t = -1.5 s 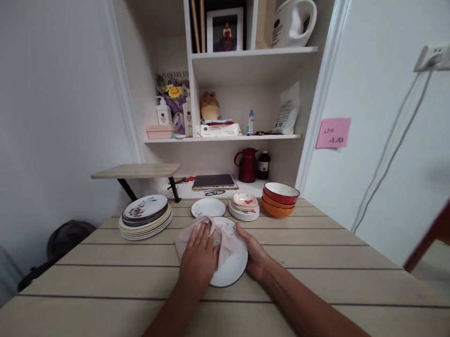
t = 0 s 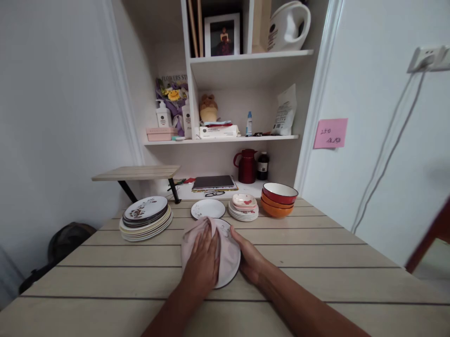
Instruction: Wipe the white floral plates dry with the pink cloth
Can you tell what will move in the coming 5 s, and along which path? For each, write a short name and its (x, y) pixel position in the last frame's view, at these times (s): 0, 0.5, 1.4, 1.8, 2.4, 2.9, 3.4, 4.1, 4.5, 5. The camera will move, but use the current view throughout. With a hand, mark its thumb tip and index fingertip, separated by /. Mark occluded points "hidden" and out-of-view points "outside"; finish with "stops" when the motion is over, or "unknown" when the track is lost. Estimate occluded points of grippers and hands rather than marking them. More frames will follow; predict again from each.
white floral plate: (217, 254) (216, 249) (221, 253) (221, 250) (227, 245) (222, 253) (232, 233) (223, 250) (228, 238) (244, 222)
pink cloth: (208, 246) (224, 257) (215, 260) (222, 260) (214, 249) (216, 256) (220, 252) (214, 252) (226, 251) (222, 253)
left hand: (217, 255)/(220, 230) (236, 284)/(242, 251) (231, 271)/(227, 236) (241, 288)/(244, 252) (219, 253)/(220, 234) (229, 272)/(232, 243) (236, 280)/(242, 252) (226, 264)/(227, 237) (243, 286)/(249, 256) (231, 269)/(235, 245)
right hand: (229, 227)/(215, 233) (234, 225)/(216, 238) (232, 225)/(217, 233) (234, 226)/(218, 239) (238, 221)/(225, 228) (232, 226)/(218, 234) (245, 216)/(234, 220) (232, 225)/(221, 231) (241, 220)/(226, 226) (260, 210)/(249, 207)

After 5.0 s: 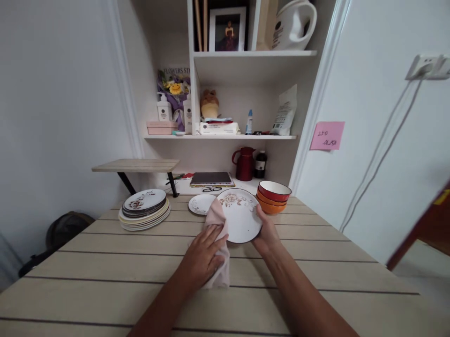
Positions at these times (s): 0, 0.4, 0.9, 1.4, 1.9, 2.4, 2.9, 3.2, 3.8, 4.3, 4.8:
white floral plate: (238, 216) (250, 207) (232, 220) (217, 241) (199, 226) (195, 232) (218, 243) (215, 240) (218, 242) (215, 240) (227, 251)
pink cloth: (217, 242) (226, 261) (232, 274) (232, 274) (232, 274) (239, 240) (217, 234) (218, 242) (209, 237) (223, 240) (218, 227)
left hand: (224, 258)/(229, 236) (237, 277)/(243, 253) (189, 218)/(204, 215) (194, 226)/(212, 223) (190, 225)/(194, 219) (188, 230)/(188, 224) (209, 233)/(211, 225) (206, 231)/(208, 222) (207, 230)/(214, 225) (203, 229)/(207, 223) (212, 231)/(220, 227)
right hand: (254, 205)/(244, 202) (269, 201)/(260, 194) (251, 208)/(236, 207) (231, 220)/(219, 226) (237, 227)/(236, 210) (241, 232)/(237, 224) (229, 228)/(231, 203) (225, 237)/(218, 232) (219, 240)/(209, 232) (234, 241)/(226, 238) (231, 232)/(219, 222)

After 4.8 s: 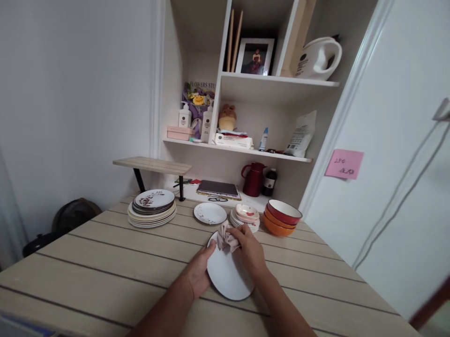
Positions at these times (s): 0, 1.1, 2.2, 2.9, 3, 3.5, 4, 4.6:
white floral plate: (231, 266) (230, 263) (229, 261) (230, 260) (231, 264) (222, 253) (234, 265) (223, 257)
pink cloth: (228, 238) (228, 236) (220, 242) (233, 238) (227, 235) (226, 265) (219, 235) (222, 246)
left hand: (218, 241)/(225, 239) (213, 236)/(228, 238) (211, 235)/(228, 238) (214, 236)/(228, 238) (214, 236)/(230, 239) (207, 232)/(222, 235) (215, 236)/(229, 237) (215, 239)/(220, 238)
right hand: (236, 246)/(225, 233) (232, 245)/(229, 228) (224, 253)/(215, 238) (243, 245)/(234, 236) (234, 241)/(228, 233) (234, 285)/(226, 273) (222, 241)/(220, 234) (227, 255)/(229, 227)

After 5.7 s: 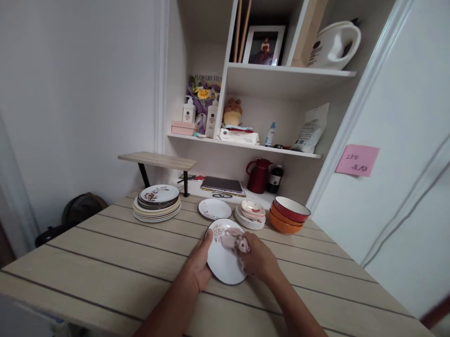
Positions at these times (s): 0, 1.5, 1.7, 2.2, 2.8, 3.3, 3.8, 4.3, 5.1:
white floral plate: (227, 252) (235, 258) (234, 257) (236, 257) (231, 255) (236, 256) (231, 255) (237, 257) (233, 255)
pink cloth: (236, 242) (223, 249) (228, 269) (233, 233) (239, 262) (223, 233) (242, 265) (222, 242) (238, 231)
left hand: (214, 231)/(221, 230) (213, 229)/(233, 236) (212, 229)/(233, 236) (219, 232)/(231, 233) (216, 230)/(229, 234) (219, 231)/(231, 233) (217, 230)/(231, 234) (217, 229)/(232, 233) (221, 232)/(227, 231)
right hand: (239, 251)/(238, 242) (218, 256)/(216, 251) (232, 278)/(228, 273) (243, 238)/(238, 227) (246, 272)/(241, 263) (227, 246)/(223, 233) (246, 269)/(237, 260) (223, 247)/(217, 240) (242, 239)/(234, 232)

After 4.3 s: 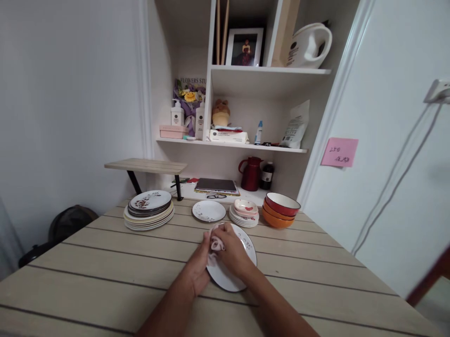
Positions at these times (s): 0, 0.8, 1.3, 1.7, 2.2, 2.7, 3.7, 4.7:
pink cloth: (217, 244) (232, 231) (218, 262) (236, 240) (213, 242) (239, 264) hidden hidden
right hand: (218, 248)/(211, 243) (236, 239)/(228, 233) (226, 287)/(207, 267) (239, 251)/(236, 240) (219, 257)/(208, 242) (242, 273)/(235, 264) unknown

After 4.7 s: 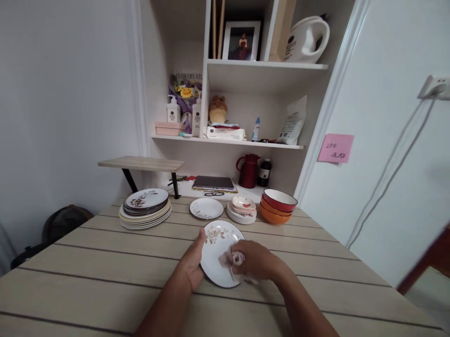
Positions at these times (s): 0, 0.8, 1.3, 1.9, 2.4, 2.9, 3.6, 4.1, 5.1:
pink cloth: hidden (224, 275) (216, 230) (232, 252) (206, 246) (209, 250) (213, 256) (231, 241) (235, 252)

